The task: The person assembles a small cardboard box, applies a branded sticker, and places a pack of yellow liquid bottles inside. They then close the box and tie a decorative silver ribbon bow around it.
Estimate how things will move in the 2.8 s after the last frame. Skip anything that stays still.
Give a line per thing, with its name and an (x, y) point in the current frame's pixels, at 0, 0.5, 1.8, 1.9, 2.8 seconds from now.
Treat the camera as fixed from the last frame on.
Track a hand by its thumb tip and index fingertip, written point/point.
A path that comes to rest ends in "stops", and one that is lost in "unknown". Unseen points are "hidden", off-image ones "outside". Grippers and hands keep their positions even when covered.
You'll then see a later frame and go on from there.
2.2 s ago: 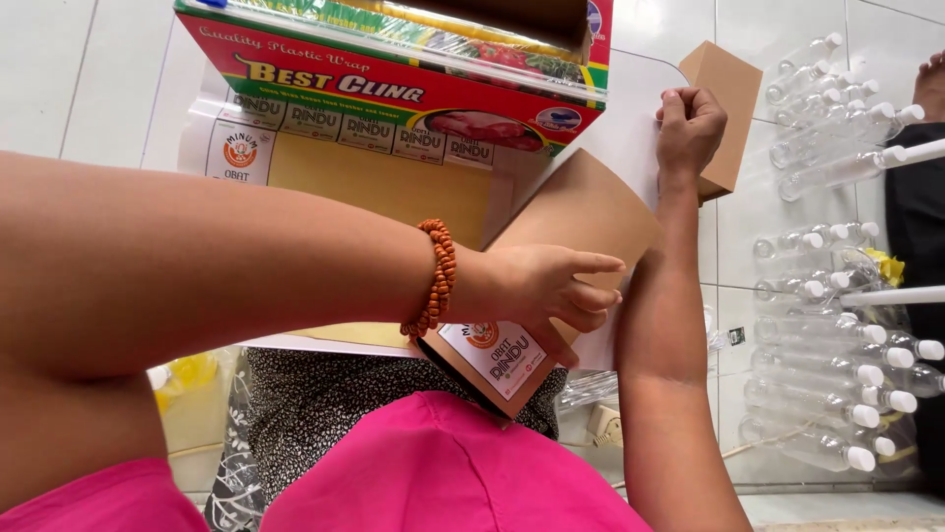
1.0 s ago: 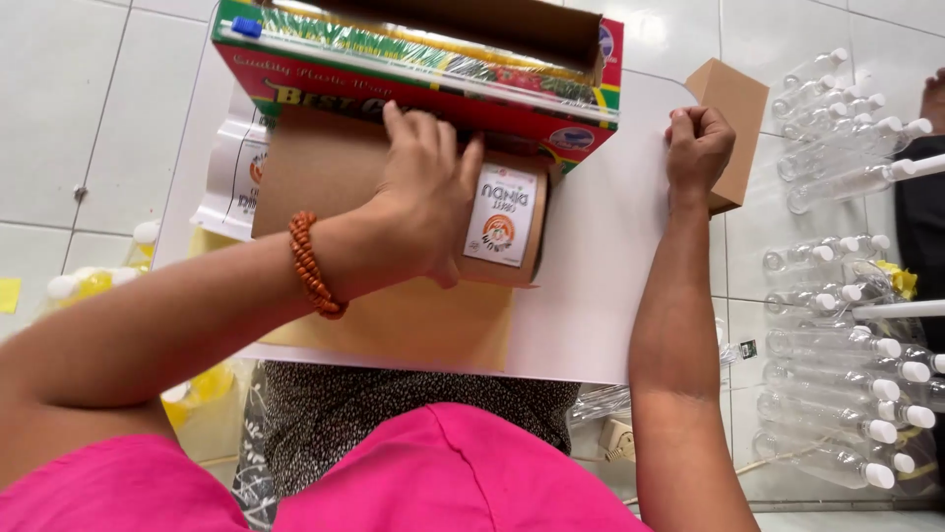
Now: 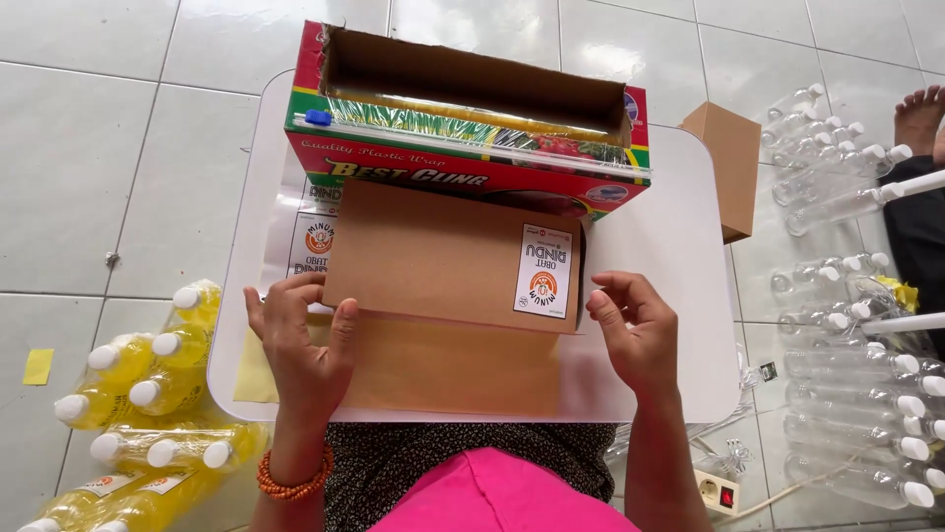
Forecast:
brown cardboard sliding box with sticker: (450, 260) (449, 267) (458, 288) stops
left hand: (358, 300)/(335, 298) (339, 298)/(333, 314) (300, 310)/(305, 314) (305, 311)/(300, 293) (323, 309)/(298, 274)
right hand: (596, 290)/(593, 280) (594, 300)/(587, 313) (536, 357)/(542, 277) (499, 369)/(496, 284) (476, 359)/(492, 354)

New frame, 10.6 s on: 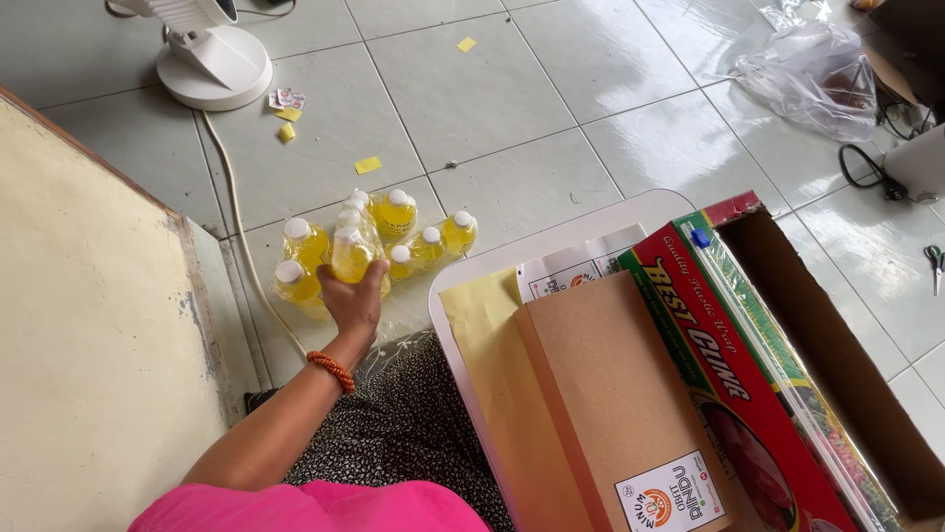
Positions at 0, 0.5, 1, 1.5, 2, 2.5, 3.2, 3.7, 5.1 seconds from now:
brown cardboard sliding box with sticker: (620, 414) (620, 414) (620, 414) (620, 414) (620, 414) (665, 472) (643, 458) (634, 425) (637, 422)
wrapped three-pack of yellow bottles: (359, 241) (395, 160) (573, 341) outside outside outside outside outside outside
left hand: (385, 255)/(342, 258) (394, 208)/(373, 166) (486, 419)/(502, 401) outside outside outside/(798, 510) (609, 478)/(768, 462) (588, 420)/(739, 422) (590, 427)/(734, 440)

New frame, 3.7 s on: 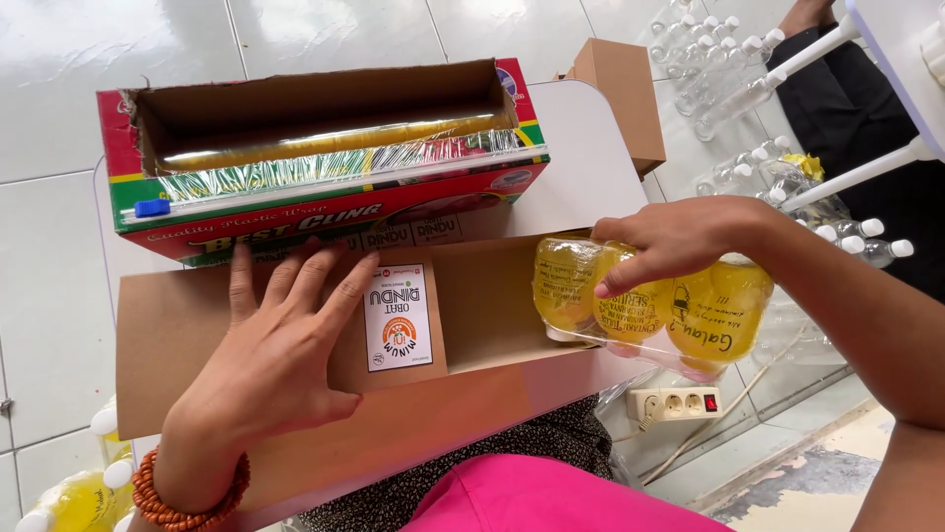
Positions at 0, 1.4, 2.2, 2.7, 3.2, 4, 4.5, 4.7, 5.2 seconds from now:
brown cardboard sliding box with sticker: (369, 325) (356, 338) (362, 333) (364, 336) (353, 343) (378, 344) (415, 337) (431, 337) (463, 333)
wrapped three-pack of yellow bottles: (650, 303) (537, 308) (524, 310) (524, 301) (521, 307) (552, 314) stops
left hand: (340, 405)/(366, 255) (348, 405)/(386, 264) (343, 408)/(379, 264) (352, 401)/(380, 259) (358, 403)/(379, 255) (355, 404)/(389, 262) (386, 404)/(419, 271) (406, 404)/(434, 271) (459, 388)/(469, 263)
right hand: (600, 289)/(609, 255) (512, 295)/(514, 279) (499, 308)/(489, 260) (503, 348)/(462, 244) (491, 356)/(448, 260) (631, 289)/(600, 236) (646, 281)/(586, 239) stops

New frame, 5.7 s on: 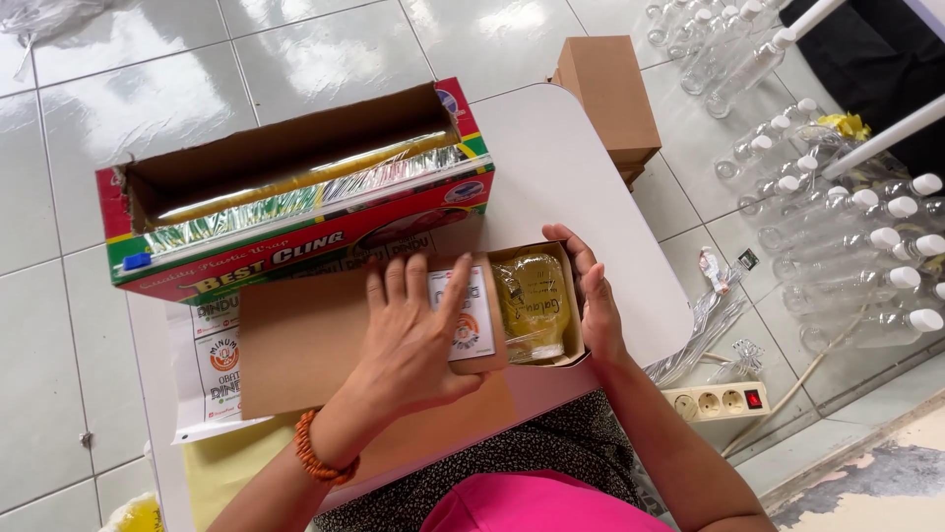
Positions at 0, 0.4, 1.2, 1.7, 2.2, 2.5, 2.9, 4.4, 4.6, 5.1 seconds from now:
brown cardboard sliding box with sticker: (402, 325) (405, 328) (398, 327) (383, 331) (377, 331) (375, 330) (391, 329) (383, 328) (381, 328) (400, 330)
left hand: (479, 373)/(462, 253) (466, 386)/(440, 260) (252, 299)/(258, 267) (272, 310)/(273, 267) (265, 308)/(268, 267) (240, 294)/(250, 267) (282, 307)/(277, 264) (445, 379)/(440, 310) (442, 380)/(444, 313) (455, 388)/(448, 312)
right hand: (602, 266)/(551, 229) (608, 288)/(554, 235) (555, 362)/(559, 248) (508, 375)/(515, 255) (534, 346)/(513, 250) (540, 373)/(512, 264) (528, 348)/(520, 257) (450, 358)/(448, 272) (441, 338)/(442, 255) (495, 275)/(464, 247)

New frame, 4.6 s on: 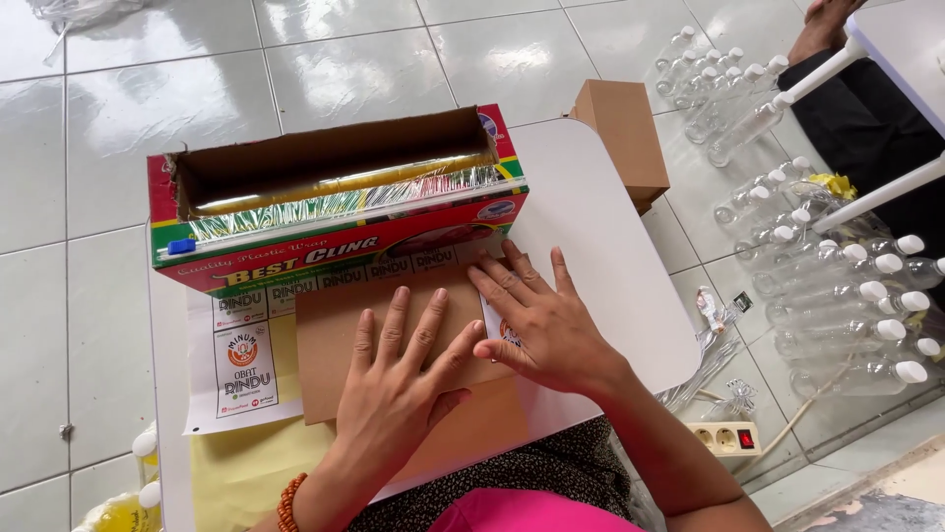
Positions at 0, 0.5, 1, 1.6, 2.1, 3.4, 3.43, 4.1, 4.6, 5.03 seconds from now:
brown cardboard sliding box with sticker: (413, 337) (427, 340) (415, 355) (419, 361) (413, 354) (405, 352) (405, 353) (405, 360) (416, 357) (408, 363)
left hand: (467, 392)/(478, 325) (479, 401)/(482, 324) (524, 386)/(515, 293) (548, 389)/(566, 358) (575, 391)/(538, 313) (470, 319)/(467, 290) (470, 319)/(467, 291) (357, 374)/(310, 322) (299, 429)/(295, 387) (318, 447)/(299, 406)
right hand: (473, 350)/(475, 270) (522, 293)/(491, 264) (513, 257)/(494, 278) (505, 288)/(485, 286) (504, 266)/(505, 291) (493, 251)/(489, 291) (495, 250)/(492, 290) (499, 268)/(495, 297) (502, 256)/(478, 276) (550, 352)/(531, 303)

